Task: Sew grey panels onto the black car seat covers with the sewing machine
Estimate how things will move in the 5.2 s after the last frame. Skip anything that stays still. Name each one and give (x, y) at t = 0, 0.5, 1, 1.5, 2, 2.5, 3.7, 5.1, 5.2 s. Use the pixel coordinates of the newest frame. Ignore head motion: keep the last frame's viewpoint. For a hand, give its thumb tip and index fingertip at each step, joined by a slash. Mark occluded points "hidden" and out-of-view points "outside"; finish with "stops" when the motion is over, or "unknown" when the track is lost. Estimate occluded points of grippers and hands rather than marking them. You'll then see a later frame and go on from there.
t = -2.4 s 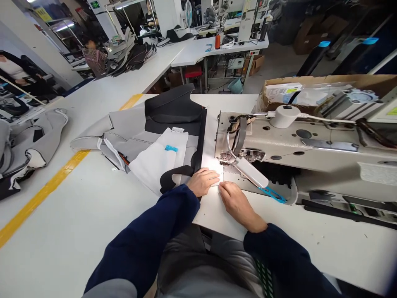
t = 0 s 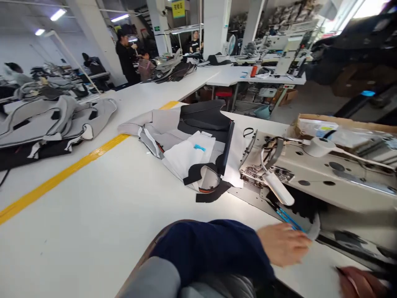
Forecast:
black elastic loop strap: hidden hidden (241, 221) (235, 214) (236, 213) (232, 217) (231, 222) (202, 173) (204, 171)
left hand: (300, 260)/(304, 250) (336, 278)/(347, 259) (253, 210)/(260, 207) (228, 211)/(231, 217) (234, 215)/(234, 214) (233, 218)/(232, 210) (229, 223)/(228, 217) (201, 174)/(202, 175) (205, 173)/(206, 174)

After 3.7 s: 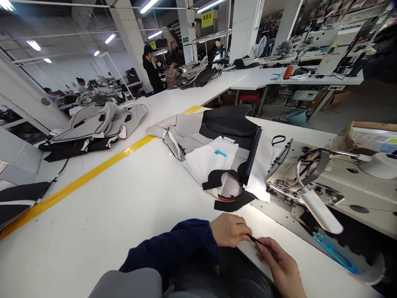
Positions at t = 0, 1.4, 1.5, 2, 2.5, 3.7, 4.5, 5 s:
black and grey car seat cover: (210, 147) (211, 146) (211, 146) (211, 146) (212, 145) (212, 143) (207, 139) (171, 167)
black elastic loop strap: (254, 240) (223, 181) (226, 179) (265, 196) (265, 195) (261, 195) (261, 178) (261, 178)
left hand: (252, 241)/(251, 235) (222, 182)/(222, 183) (227, 181)/(227, 183) (260, 193)/(259, 196) (260, 190)/(261, 189) (255, 190)/(263, 192) (220, 153)/(221, 152) (171, 187)/(170, 181)
right hand: (258, 244)/(257, 245) (254, 214)/(256, 210) (246, 210)/(251, 205) (243, 212)/(248, 203) (244, 212)/(248, 204) (259, 216)/(254, 209) (262, 219)/(257, 213) (222, 235)/(209, 219)

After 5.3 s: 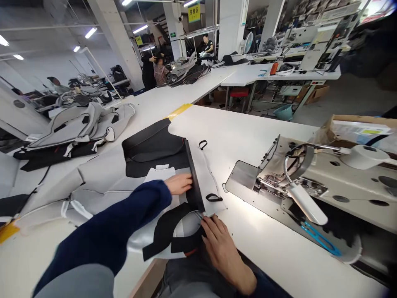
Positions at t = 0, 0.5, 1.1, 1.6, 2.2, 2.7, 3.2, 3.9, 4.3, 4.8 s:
black and grey car seat cover: (140, 184) (147, 180) (148, 178) (153, 177) (153, 163) (157, 175) (159, 181) (160, 181) (165, 184) (166, 183)
left hand: (190, 185)/(190, 186) (204, 195)/(206, 190) (210, 186)/(207, 198) (211, 186)/(206, 190) (222, 165)/(230, 160) (224, 178)/(229, 175) (234, 185)/(239, 189) (239, 189)/(244, 190) (249, 194)/(252, 192) (250, 195)/(252, 194)
right hand: (208, 236)/(201, 220) (228, 213)/(230, 202) (228, 213)/(231, 201) (221, 208)/(219, 202) (223, 196)/(220, 185) (229, 194)/(222, 185) (231, 200)/(227, 190) (234, 200)/(230, 198) (245, 205)/(239, 201) (245, 208)/(240, 205)

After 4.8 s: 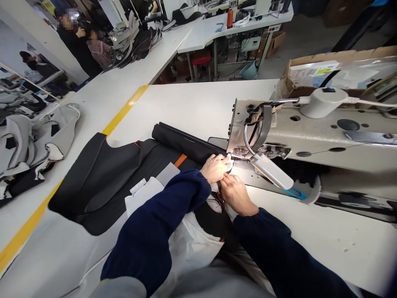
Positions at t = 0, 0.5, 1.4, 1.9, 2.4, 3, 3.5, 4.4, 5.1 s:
black and grey car seat cover: (131, 190) (132, 188) (137, 188) (140, 183) (143, 183) (144, 183) (145, 179) (149, 178) (151, 178)
left hand: (226, 170)/(228, 167) (228, 171)/(231, 166) (219, 175)/(226, 168) (216, 171)/(230, 172) (213, 175)/(228, 169) (216, 176)/(223, 178) (221, 177)/(228, 175) (222, 171)/(225, 174) (223, 179)/(231, 181)
right hand: (223, 184)/(218, 182) (225, 185)/(221, 186) (228, 183)/(221, 183) (230, 179)/(225, 182) (231, 178)/(225, 177) (232, 178)/(225, 179) (236, 175)/(234, 176) (230, 176)/(225, 184) (236, 189)/(243, 201)

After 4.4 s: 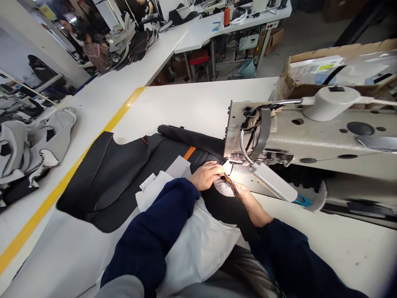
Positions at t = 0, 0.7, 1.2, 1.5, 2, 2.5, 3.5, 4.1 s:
black and grey car seat cover: (141, 186) (144, 186) (144, 186) (143, 182) (145, 182) (147, 181) (146, 178) (146, 187)
left hand: (220, 176)/(222, 179) (220, 184)/(229, 187) (225, 184)/(232, 184) (223, 179)/(230, 180) (221, 181)/(226, 184) (223, 180)/(226, 184) (223, 173)/(228, 176) (226, 143)/(227, 139)
right hand: (227, 182)/(223, 191) (235, 196)/(242, 209) (235, 194)/(243, 207) (235, 187)/(242, 199) (235, 188)/(229, 187) (238, 187)/(230, 188) (238, 181)/(233, 178) (234, 182)/(229, 179)

